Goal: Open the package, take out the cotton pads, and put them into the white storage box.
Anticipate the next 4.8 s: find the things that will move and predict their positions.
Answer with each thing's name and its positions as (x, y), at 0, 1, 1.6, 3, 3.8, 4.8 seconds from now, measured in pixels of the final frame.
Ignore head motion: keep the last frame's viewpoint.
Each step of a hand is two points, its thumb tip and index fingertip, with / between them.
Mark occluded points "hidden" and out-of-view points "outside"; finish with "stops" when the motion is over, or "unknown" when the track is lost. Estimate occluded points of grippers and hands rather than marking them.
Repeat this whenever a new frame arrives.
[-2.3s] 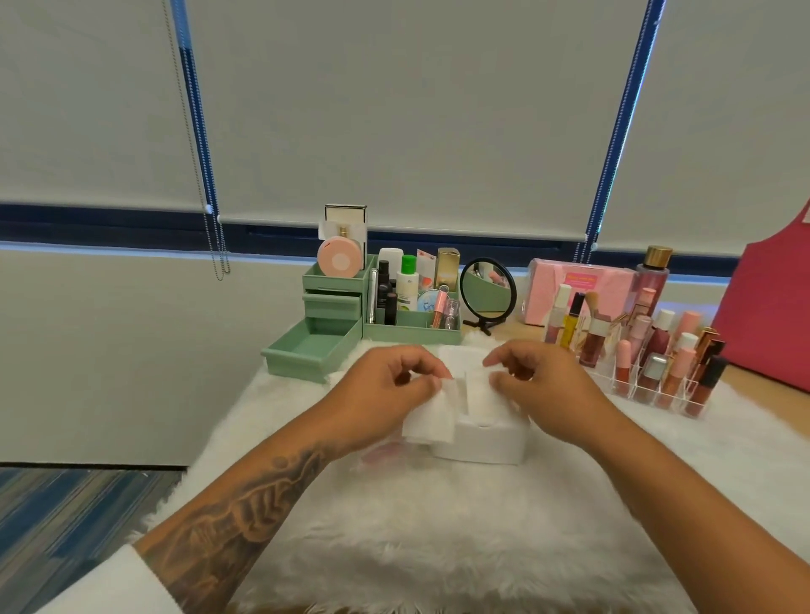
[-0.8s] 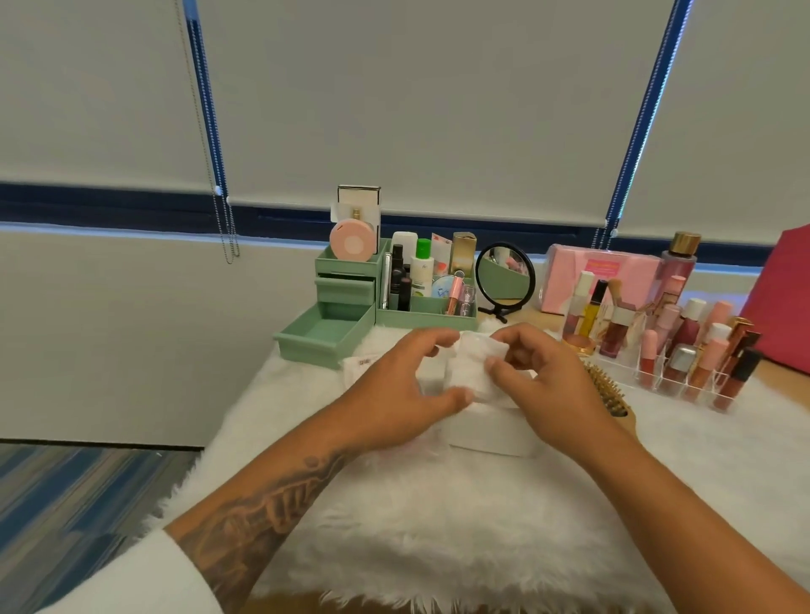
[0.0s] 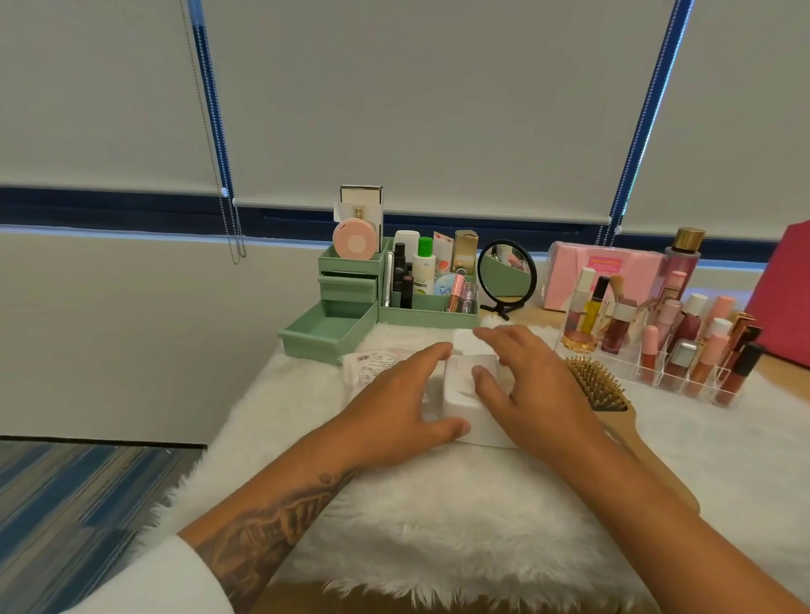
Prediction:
clear and pink plastic package: (380, 385) (392, 406) (382, 403) (405, 415) (379, 379) (379, 379)
white square cotton pad: hidden hidden hidden (413, 360) (491, 333) (513, 377)
left hand: (472, 423)/(458, 341) (411, 435)/(416, 384) (382, 398)/(391, 364) (369, 394)/(381, 390) (457, 359)/(453, 326) (527, 436)/(507, 383)
right hand: (477, 366)/(473, 334) (471, 412)/(462, 398) (390, 409)/(384, 408) (437, 340)/(433, 342) (500, 320)/(502, 307) (520, 363)/(505, 348)

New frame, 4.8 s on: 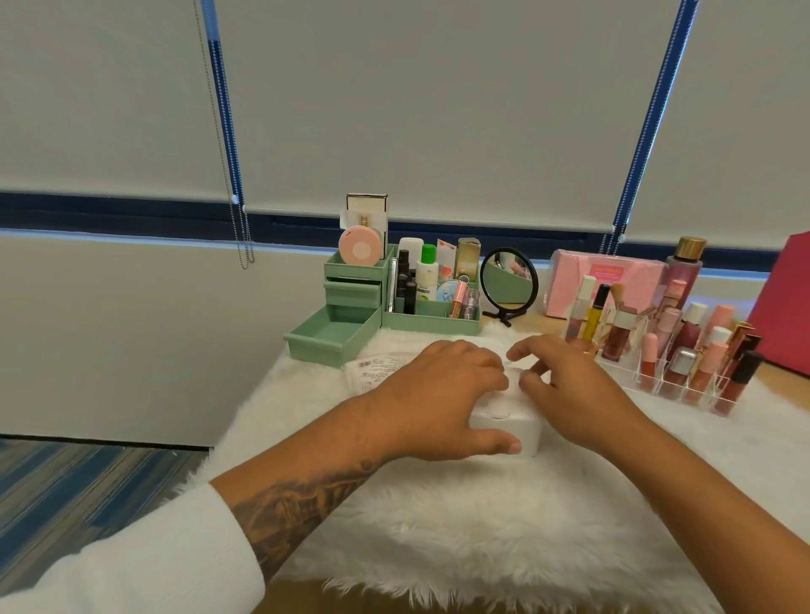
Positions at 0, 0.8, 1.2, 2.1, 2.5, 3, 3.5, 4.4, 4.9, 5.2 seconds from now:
clear and pink plastic package: (383, 384) (383, 384) (383, 384) (381, 409) (385, 403) (383, 405) (377, 406) (382, 402) (390, 419) (394, 422)
white square cotton pad: hidden hidden hidden hidden hidden hidden hidden (380, 388) (500, 344) (482, 370)
left hand: (523, 440)/(505, 388) (503, 457)/(465, 421) (483, 436)/(470, 407) (374, 408)/(386, 373) (368, 415)/(378, 357) (371, 414)/(383, 366) (363, 405)/(378, 352) (360, 402)/(388, 373) (384, 449)/(384, 355) (420, 470)/(429, 394)
right hand: (518, 369)/(503, 354) (494, 427)/(482, 415) (486, 427)/(486, 419) (398, 411)/(393, 412) (404, 404)/(385, 385) (395, 373)/(377, 363) (377, 388)/(358, 386) (396, 381)/(391, 376) (518, 333)/(515, 328) (490, 361)/(487, 350)

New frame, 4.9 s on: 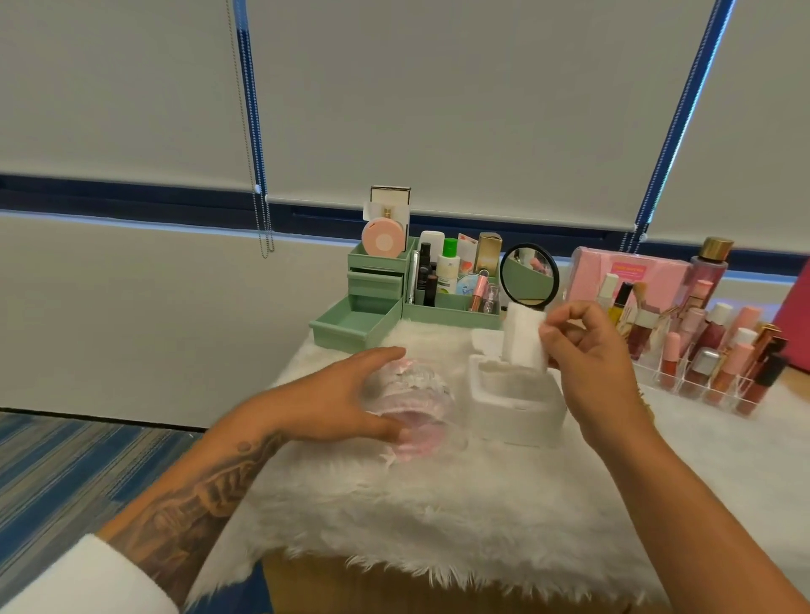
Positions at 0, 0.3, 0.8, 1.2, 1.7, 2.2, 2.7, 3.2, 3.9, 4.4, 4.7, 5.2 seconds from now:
clear and pink plastic package: (415, 405) (420, 408) (420, 408) (420, 408) (407, 385) (413, 393) (401, 397) (411, 399) (403, 400) (412, 394) (409, 389) (402, 364)
white square cotton pad: (525, 337) (507, 361) (491, 376) hidden hidden hidden hidden hidden hidden hidden hidden hidden
white square cotton pad: hidden hidden hidden hidden hidden hidden hidden hidden hidden (417, 376) (495, 335) (520, 379)
left hand: (410, 433)/(410, 344) (447, 454)/(454, 383) (496, 403)/(488, 340) (496, 415)/(499, 353) (404, 421)/(419, 380) (398, 387)/(412, 378) (399, 389)/(410, 363) (395, 405)/(410, 353) (392, 412)/(416, 359) (394, 408)/(407, 380) (397, 405)/(389, 354) (518, 409)/(511, 348)
right hand: (544, 327)/(542, 321) (514, 354)/(512, 342) (507, 376)/(499, 372) (492, 407)/(484, 394) (488, 411)/(484, 399) (484, 411)/(482, 388) (417, 395)/(400, 390) (412, 383)/(403, 377) (404, 391)/(402, 389) (428, 369)/(422, 365) (519, 322)/(526, 319) (535, 373)/(533, 366)

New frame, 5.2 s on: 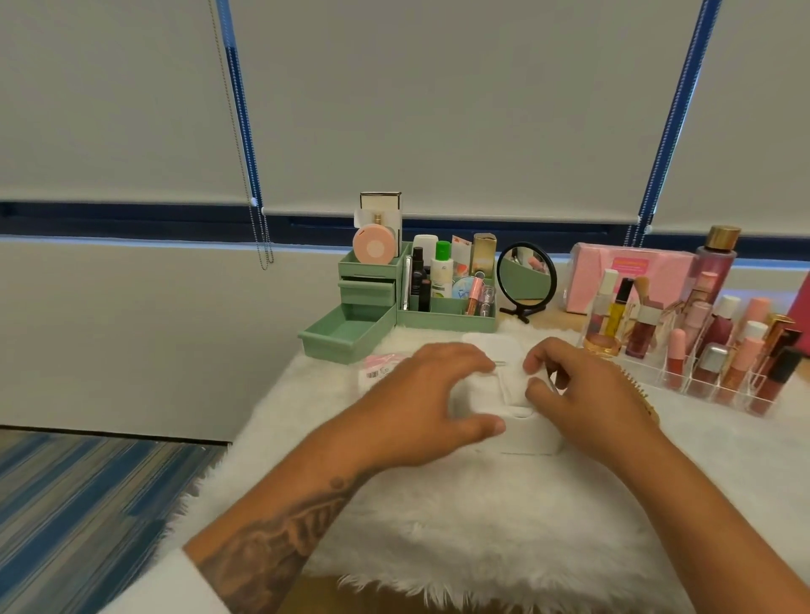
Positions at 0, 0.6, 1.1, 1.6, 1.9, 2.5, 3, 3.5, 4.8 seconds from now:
clear and pink plastic package: (386, 380) (386, 380) (386, 380) (386, 380) (386, 380) (386, 380) (392, 399) (383, 396) (376, 397)
white square cotton pad: (511, 385) (495, 392) (497, 390) (491, 395) hidden hidden hidden hidden hidden
left hand: (506, 419)/(499, 354) (471, 427)/(481, 394) (470, 422)/(491, 381) (473, 430)/(484, 396) (473, 431)/(487, 396) (435, 442)/(449, 363) (382, 387)/(391, 395) (395, 410)/(385, 336) (379, 415)/(388, 342)
right hand: (528, 379)/(525, 371) (503, 413)/(505, 419) (502, 416)/(517, 412) (491, 416)/(500, 416) (480, 433)/(493, 404) (493, 424)/(507, 418) (405, 420)/(404, 417) (403, 391)/(371, 350) (370, 384)/(373, 377)

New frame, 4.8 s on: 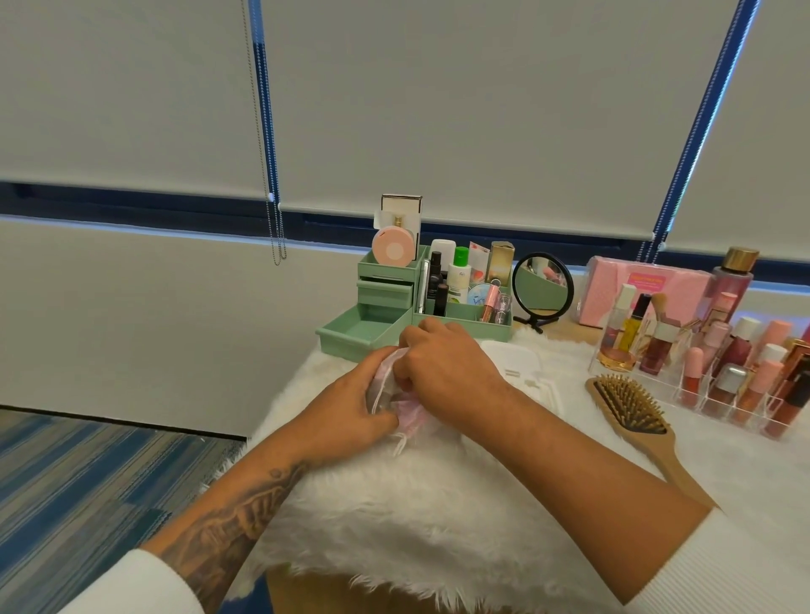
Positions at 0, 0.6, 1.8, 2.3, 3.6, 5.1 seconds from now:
clear and pink plastic package: (397, 399) (396, 399) (435, 412) (422, 380) stops
white square cotton pad: hidden hidden (493, 373) (524, 372) hidden hidden
left hand: (399, 417)/(411, 345) (400, 423)/(412, 349) (432, 448)/(429, 354) (495, 431)/(486, 366) (471, 427)/(478, 351) (469, 417)/(447, 372)
right hand: (391, 385)/(393, 379) (388, 383)/(395, 361) (512, 358)/(494, 354) (532, 371)/(534, 354) (491, 431)/(490, 412) (513, 346)/(503, 329)

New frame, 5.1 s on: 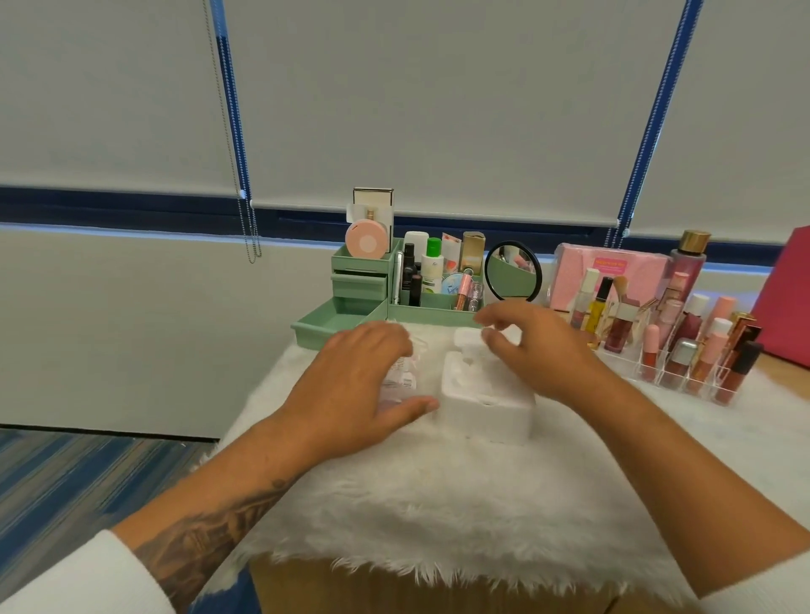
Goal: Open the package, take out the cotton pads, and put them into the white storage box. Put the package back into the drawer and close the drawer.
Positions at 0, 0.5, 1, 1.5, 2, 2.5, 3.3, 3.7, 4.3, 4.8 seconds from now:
clear and pink plastic package: (401, 377) (401, 377) (401, 377) (401, 377) (401, 377) (401, 377) (401, 377) (401, 377) (362, 386) (365, 390)
white storage box with flip lid: (487, 396) (487, 396) (487, 396) (487, 396) (489, 394) (483, 395) (481, 397) (462, 390) stops
left hand: (438, 398)/(418, 357) (475, 414)/(466, 388) (469, 418)/(468, 390) (477, 423)/(485, 379) (480, 416)/(484, 367) (488, 411)/(475, 324) (476, 423)/(479, 366) (356, 428)/(374, 370) (364, 386)/(364, 362) (366, 378)/(373, 365)
right hand: (481, 330)/(471, 313) (489, 412)/(492, 401) (487, 414)/(476, 396) (488, 414)/(494, 400) (488, 323)/(497, 306) (496, 378)/(501, 352) (491, 409)/(491, 397) (428, 424)/(422, 386) (388, 398)/(379, 387) (393, 379)/(383, 375)

